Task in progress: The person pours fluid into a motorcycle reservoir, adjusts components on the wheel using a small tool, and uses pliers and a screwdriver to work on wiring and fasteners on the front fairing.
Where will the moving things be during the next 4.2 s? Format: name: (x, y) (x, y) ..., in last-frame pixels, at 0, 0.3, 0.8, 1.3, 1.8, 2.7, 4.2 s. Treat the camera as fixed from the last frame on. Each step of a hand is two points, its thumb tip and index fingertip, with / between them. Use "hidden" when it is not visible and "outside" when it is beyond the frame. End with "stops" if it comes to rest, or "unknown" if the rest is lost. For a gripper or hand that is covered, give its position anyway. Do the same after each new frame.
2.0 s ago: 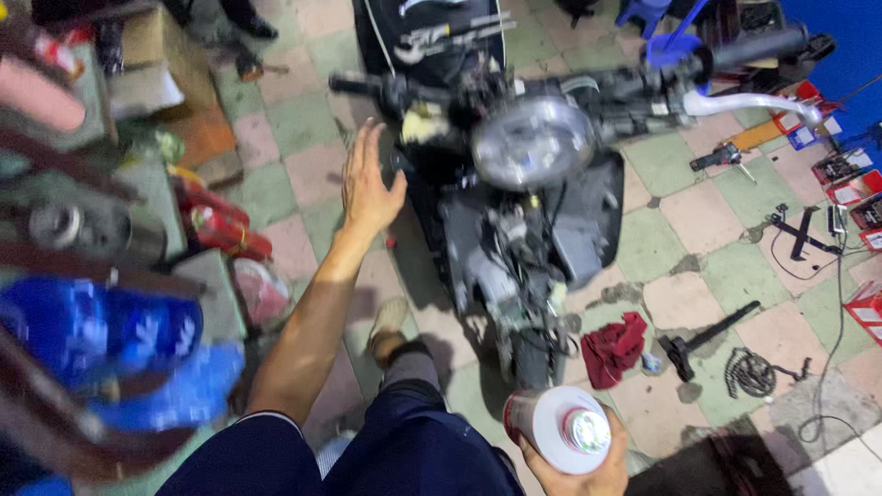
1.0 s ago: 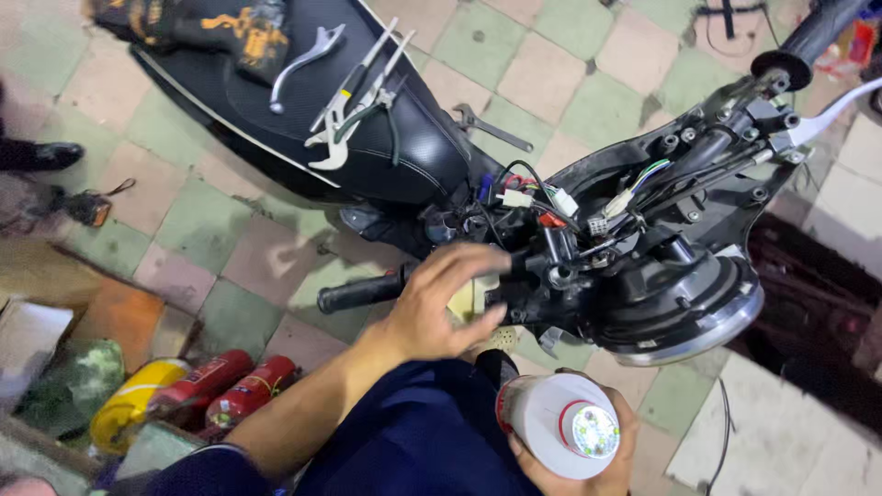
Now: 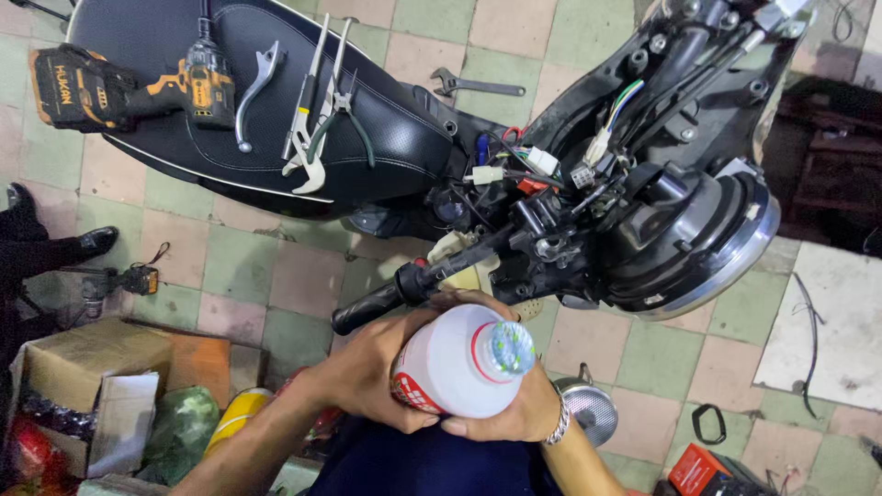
white plastic brake fluid bottle with red label: (458, 364) (457, 359) (458, 325) (458, 318) (454, 319) stops
left hand: (431, 417)/(450, 314) (433, 416)/(439, 305) (436, 391)/(441, 292) (428, 384)/(443, 293) (435, 385)/(435, 287) (435, 393)/(435, 295) (437, 392)/(430, 302)
right hand: (456, 427)/(461, 300) (424, 410)/(481, 305) (442, 362)/(485, 290) (444, 351)/(483, 280) (456, 350)/(479, 279) (456, 352)/(469, 283) (458, 350)/(473, 284)

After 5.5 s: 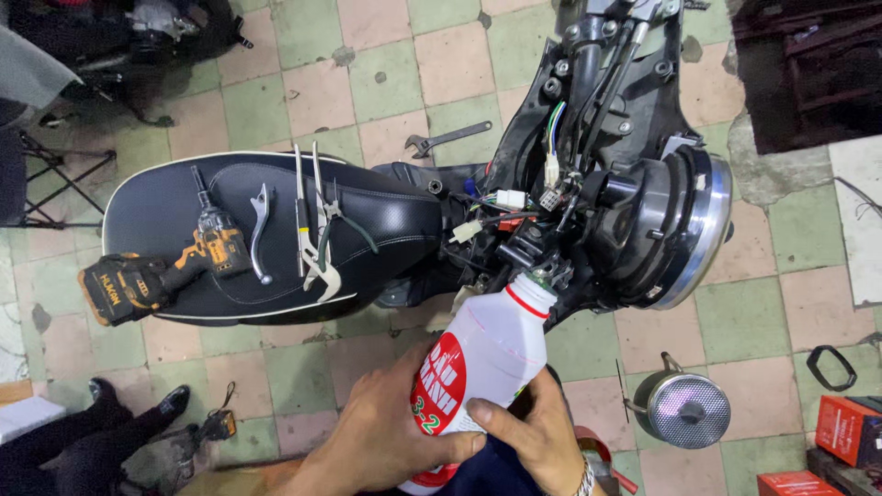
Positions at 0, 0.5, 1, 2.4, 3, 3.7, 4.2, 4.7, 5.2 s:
white plastic brake fluid bottle with red label: (471, 372) (475, 373) (475, 375) (474, 376) (474, 375) (474, 375) (488, 365) (588, 426) outside
left hand: (476, 442)/(454, 352) (481, 446)/(454, 354) (481, 448)/(453, 350) (483, 449)/(455, 347) (484, 450)/(455, 359) (485, 449)/(457, 360) (484, 434)/(461, 341) (587, 485)/(554, 362) outside/(822, 267)
right hand: (477, 407)/(486, 350) (478, 404)/(486, 346) (479, 405)/(484, 347) (480, 406)/(484, 350) (479, 406)/(482, 353) (479, 407)/(484, 352) (476, 400)/(490, 340) (527, 463)/(558, 369) outside

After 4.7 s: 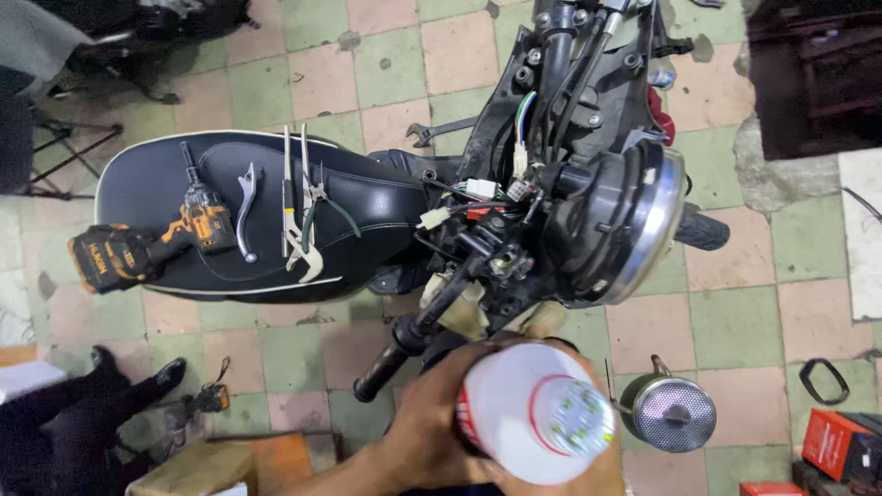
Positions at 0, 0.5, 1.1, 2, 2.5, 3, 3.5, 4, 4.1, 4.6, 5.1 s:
white plastic brake fluid bottle with red label: (526, 412) (851, 323) (867, 254) (861, 159) (804, 240) (799, 231) (857, 245) outside (874, 398) (533, 482) (478, 399)
left hand: (521, 469)/(499, 348) (851, 363)/(786, 271) (865, 276)/(799, 229) (793, 164)/(764, 146) (632, 163)/(615, 167) (649, 188)/(619, 190) (770, 156)/(759, 155) outside/(880, 301) outside/(798, 366) outside/(478, 465) (484, 473)/(418, 377)
right hand: (465, 445)/(502, 355) (849, 346)/outside outside/(864, 217) (880, 159)/(857, 156) (811, 236)/(801, 230) (831, 231)/(823, 222) (859, 229)/(836, 225) outside/(881, 290) (872, 487)/(835, 349) outside/(528, 438) (472, 458)/(477, 371)

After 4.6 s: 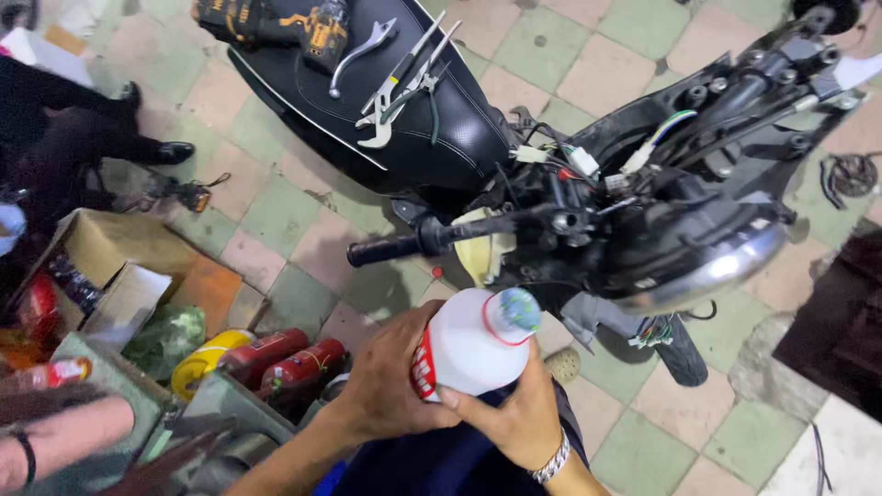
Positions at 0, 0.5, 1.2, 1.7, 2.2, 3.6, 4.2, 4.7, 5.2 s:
white plastic brake fluid bottle with red label: (471, 344) (474, 266) (469, 251) (465, 246) (462, 241) (468, 238) stops
left hand: (461, 401)/(442, 304) (441, 313)/(445, 217) (438, 303)/(450, 206) (429, 292)/(448, 193) (434, 283)/(456, 180) (430, 286)/(454, 181) (428, 284)/(461, 176) (426, 289)/(448, 179) (429, 286)/(451, 179)
right hand: (444, 395)/(488, 318) (441, 298)/(480, 256) (438, 284)/(477, 233) (435, 277)/(471, 231) (433, 273)/(469, 236) (439, 266)/(461, 232) stops

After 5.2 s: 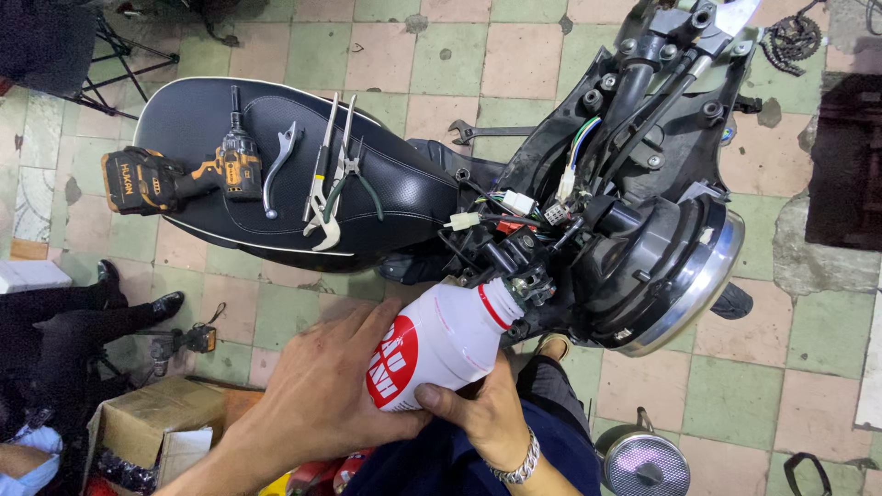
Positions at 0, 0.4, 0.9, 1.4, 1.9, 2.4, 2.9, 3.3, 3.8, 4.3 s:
white plastic brake fluid bottle with red label: (440, 344) (439, 344) (438, 343) (439, 343) (439, 343) (461, 387) (780, 428) outside outside outside
left hand: (417, 418)/(395, 294) (416, 419)/(397, 294) (417, 417)/(398, 293) (418, 420)/(398, 292) (419, 417)/(398, 291) (471, 443)/(429, 346) (793, 474)/(740, 361) outside/(854, 323) (854, 359)/(823, 327) outside/(865, 313)
right hand: (422, 391)/(430, 331) (422, 392)/(433, 327) (421, 390)/(429, 329) (423, 391)/(435, 327) (421, 390)/(434, 328) (434, 454)/(486, 338) (806, 421)/(803, 359) outside outside outside

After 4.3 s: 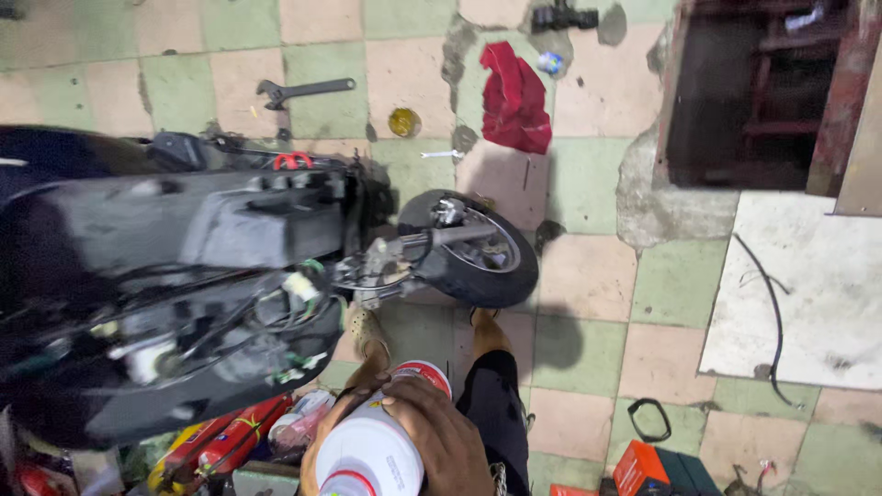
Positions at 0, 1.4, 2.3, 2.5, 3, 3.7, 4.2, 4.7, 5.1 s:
white plastic brake fluid bottle with red label: (378, 444) outside outside outside outside outside outside outside outside
left hand: (389, 449)/(381, 385) outside outside outside outside outside outside outside outside
right hand: (382, 444)/(391, 393) outside outside outside outside outside outside outside outside

